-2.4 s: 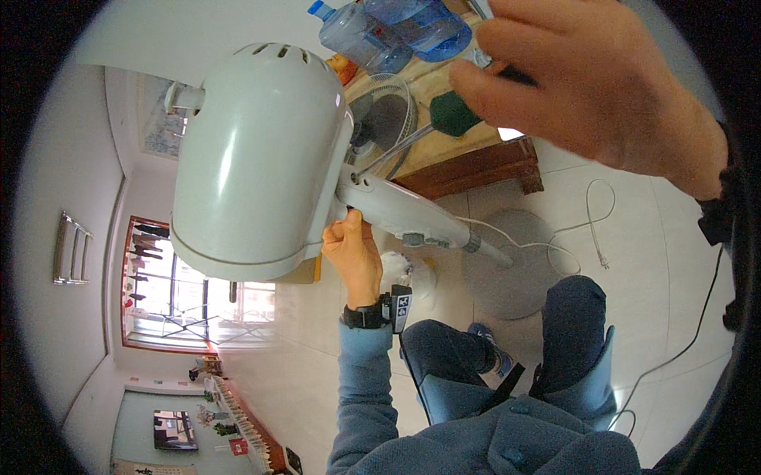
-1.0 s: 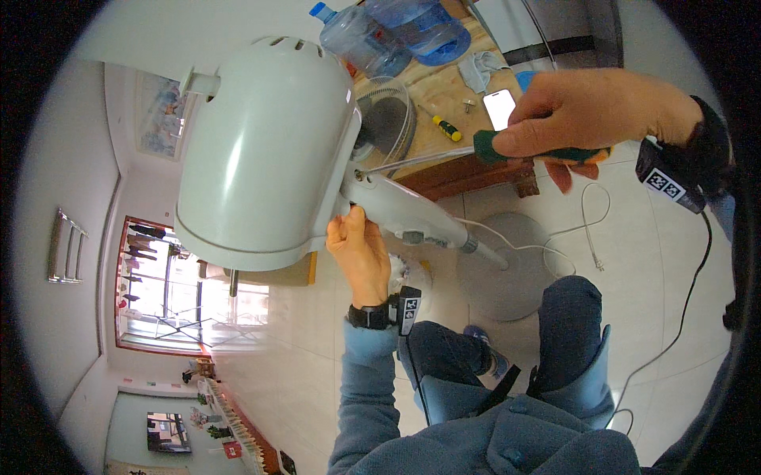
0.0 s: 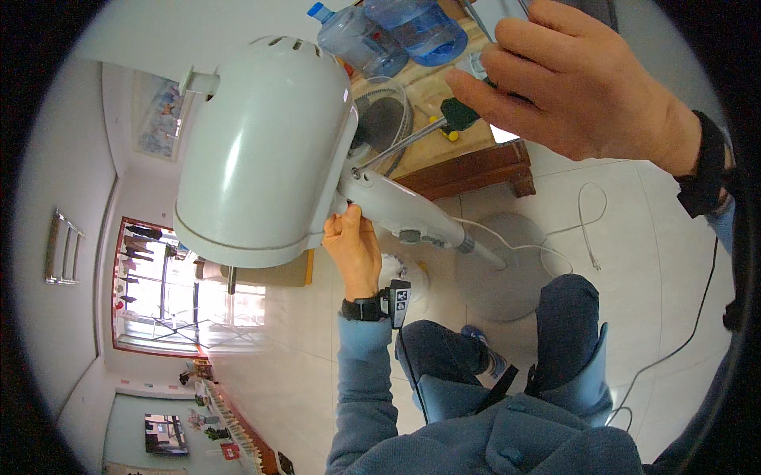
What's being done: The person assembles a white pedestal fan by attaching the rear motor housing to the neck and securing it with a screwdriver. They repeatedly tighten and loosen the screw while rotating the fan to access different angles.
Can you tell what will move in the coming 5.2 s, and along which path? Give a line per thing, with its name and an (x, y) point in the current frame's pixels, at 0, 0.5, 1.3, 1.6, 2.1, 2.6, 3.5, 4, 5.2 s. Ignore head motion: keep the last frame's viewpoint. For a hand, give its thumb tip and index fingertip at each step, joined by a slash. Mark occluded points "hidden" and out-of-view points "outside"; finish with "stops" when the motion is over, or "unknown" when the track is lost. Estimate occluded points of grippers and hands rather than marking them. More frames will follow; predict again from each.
white pedestal fan with motor housing: (269, 159) (272, 151) (349, 243) (410, 264) (226, 214) (260, 174) (254, 181) (256, 181) (255, 174)
long green-handled screwdriver: (455, 115) (523, 256) (592, 157) (603, 162) (608, 194) (528, 156) (477, 153) (465, 143) (448, 105)
left hand: (354, 205)/(342, 214) (355, 199)/(346, 208) (277, 232)/(274, 215) (327, 220)/(310, 207) (306, 247)/(306, 207) (348, 211)/(330, 208) (344, 214)/(340, 241) (345, 213)/(342, 238) (347, 210)/(340, 244)
right hand: (488, 97)/(481, 82) (442, 121)/(454, 139) (581, 187)/(587, 174) (594, 174)/(599, 168) (613, 205)/(609, 202) (556, 173)/(535, 147) (513, 171)/(493, 147) (514, 162)/(483, 132) (502, 113)/(484, 86)

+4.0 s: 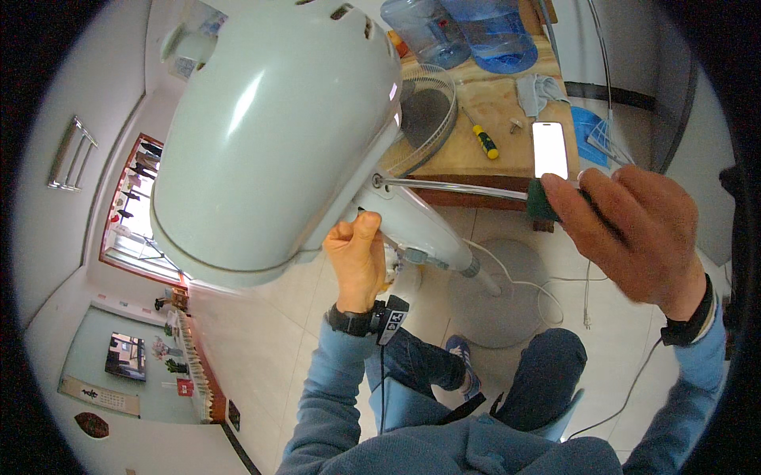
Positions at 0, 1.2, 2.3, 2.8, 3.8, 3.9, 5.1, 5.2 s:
white pedestal fan with motor housing: (281, 148) (281, 140) (281, 136) (292, 134) (312, 126) (313, 126) (318, 120) (319, 120)
long green-handled screwdriver: (539, 198) (538, 150) (550, 213) (538, 150) (553, 157) (556, 164) (544, 202) (543, 210)
left hand: (371, 212)/(360, 237) (374, 209)/(355, 243) (370, 202)/(351, 232) (375, 200)/(355, 228) (380, 201)/(372, 210) (381, 204)/(374, 207) (381, 197)/(367, 196) (383, 197)/(366, 189)
right hand: (572, 229)/(557, 189) (584, 177)/(577, 139) (553, 241)/(581, 232) (577, 144)/(554, 121) (557, 181)/(579, 144) (561, 194)/(581, 159) (537, 207)/(568, 222) (538, 209)/(557, 206)

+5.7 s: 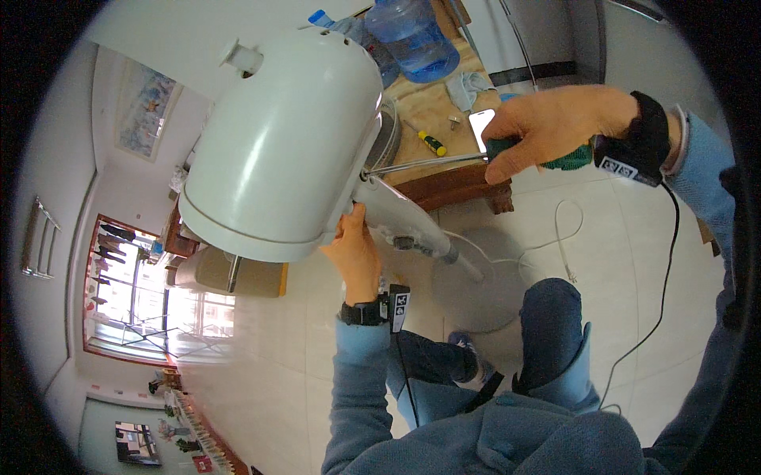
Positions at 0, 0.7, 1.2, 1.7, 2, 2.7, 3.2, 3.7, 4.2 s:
white pedestal fan with motor housing: (285, 150) (288, 147) (283, 147) (289, 148) (300, 143) (371, 109) (340, 133) (364, 102) (284, 143)
long green-handled screwdriver: (495, 152) (493, 147) (468, 99) (492, 157) (476, 103) (551, 141) (529, 128) (504, 114) (479, 122)
left hand: (346, 203)/(340, 214) (349, 202)/(343, 218) (349, 204)/(341, 212) (350, 203)/(342, 214) (360, 204)/(350, 203) (412, 178)/(366, 165) (399, 190)/(364, 174) (379, 189)/(360, 169) (352, 199)/(344, 205)
right hand: (491, 171)/(513, 159) (484, 164)/(516, 159) (483, 107)/(482, 89) (483, 168)/(505, 165) (491, 111)/(480, 87) (544, 155)/(555, 148) (591, 66)/(560, 44) (499, 133)/(512, 117) (492, 138)/(488, 110)

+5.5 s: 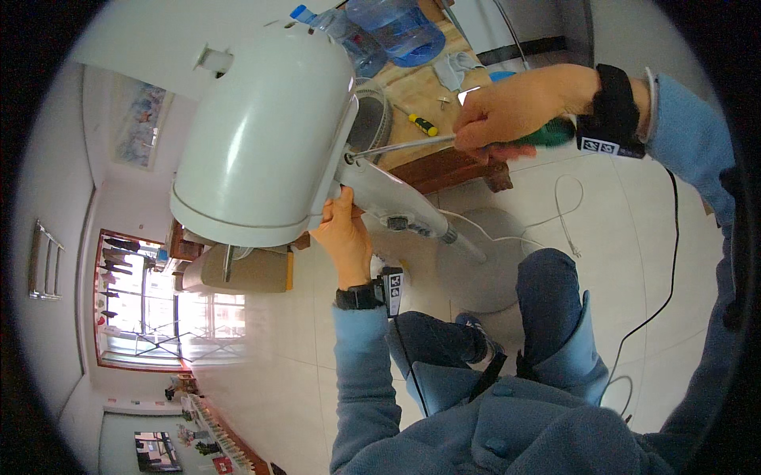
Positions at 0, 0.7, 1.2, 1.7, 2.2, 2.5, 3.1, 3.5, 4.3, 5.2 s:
white pedestal fan with motor housing: (268, 140) (257, 149) (244, 160) (238, 160) (269, 143) (347, 95) (338, 81) (327, 101) (292, 130) (297, 130)
long green-handled screwdriver: (466, 137) (426, 132) (375, 161) (369, 156) (385, 142) (427, 197) (465, 164) (495, 189) (405, 100) (428, 219)
left hand: (344, 189)/(331, 185) (339, 190)/(333, 217) (304, 223)/(313, 210) (314, 212)/(300, 195) (344, 206)/(333, 196) (381, 184)/(359, 161) (390, 177)/(356, 150) (401, 187)/(359, 163) (398, 189)/(352, 165) (386, 174)/(345, 165)
right hand: (459, 139)/(479, 141) (398, 142)/(403, 152) (346, 169)/(354, 163) (348, 165)/(360, 163) (359, 159)/(365, 163) (386, 151)/(391, 153) (425, 91)/(415, 108) (465, 102)/(461, 111) (429, 179)/(431, 118) (276, 175)/(369, 127)

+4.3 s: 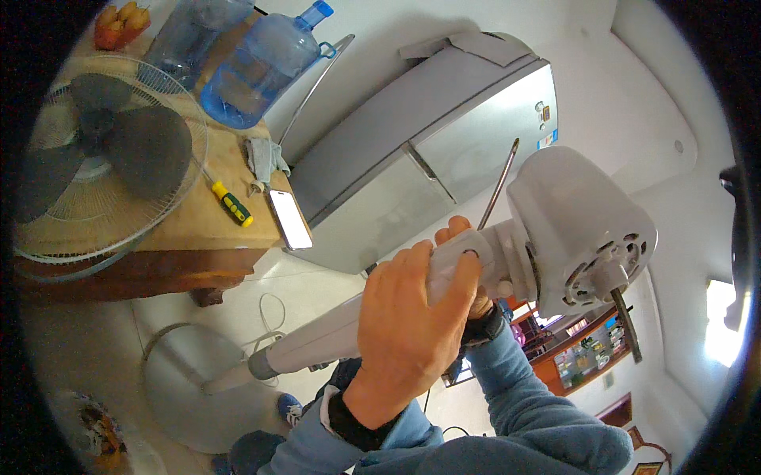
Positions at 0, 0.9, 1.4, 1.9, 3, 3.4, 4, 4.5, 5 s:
white pedestal fan with motor housing: (571, 232) (566, 230) (563, 220) (564, 222) (567, 224) (568, 223) (538, 213) (576, 224) (551, 154)
long green-handled screwdriver: (483, 223) (541, 302) (546, 295) (547, 296) (545, 301) (539, 304) (541, 306) (410, 341) (364, 417)
left hand: (465, 293)/(468, 254) (459, 275)/(464, 249) (455, 272)/(459, 244) (457, 274)/(463, 245) (456, 276)/(461, 247) (461, 277)/(469, 249) (447, 277)/(440, 219) (532, 297)/(629, 209) (599, 267)/(633, 167)
right hand: (471, 287)/(456, 238) (600, 269)/(555, 254) (599, 262)/(562, 237) (605, 260)/(562, 235) (613, 275)/(555, 235) (612, 278)/(562, 231) (574, 276)/(530, 271) (410, 315)/(400, 317) (360, 394)/(334, 401)

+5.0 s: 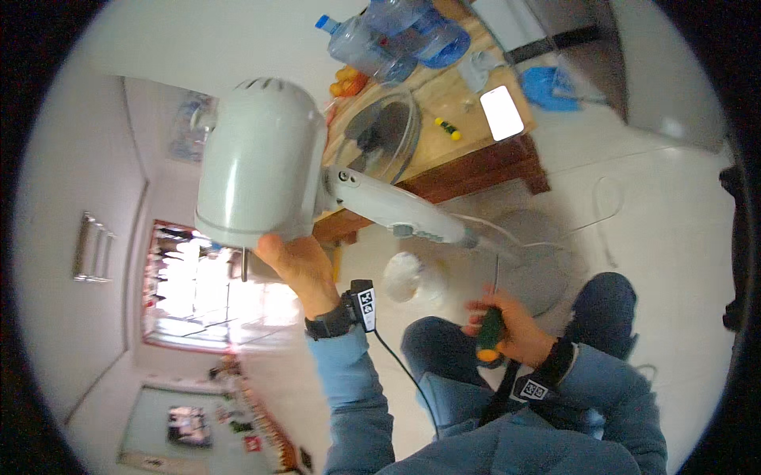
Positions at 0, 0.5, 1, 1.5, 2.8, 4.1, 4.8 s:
white pedestal fan with motor housing: (264, 166) (253, 180) (222, 198) (228, 214) (231, 264) (237, 253) (228, 257)
long green-handled screwdriver: (492, 316) (437, 200) (453, 224) (465, 234) (459, 261) (453, 251) (450, 252)
left hand: (257, 230)/(243, 207) (282, 238)/(216, 212) (259, 269)/(202, 238) (236, 289)/(211, 240) (231, 236)/(238, 193) (240, 248)/(251, 203) (242, 268)/(252, 207)
right hand: (489, 290)/(480, 287) (416, 211)/(416, 182) (450, 250)/(435, 227) (461, 260)/(450, 234) (440, 276)/(452, 254) (442, 280)/(449, 250) (441, 282)/(448, 252)

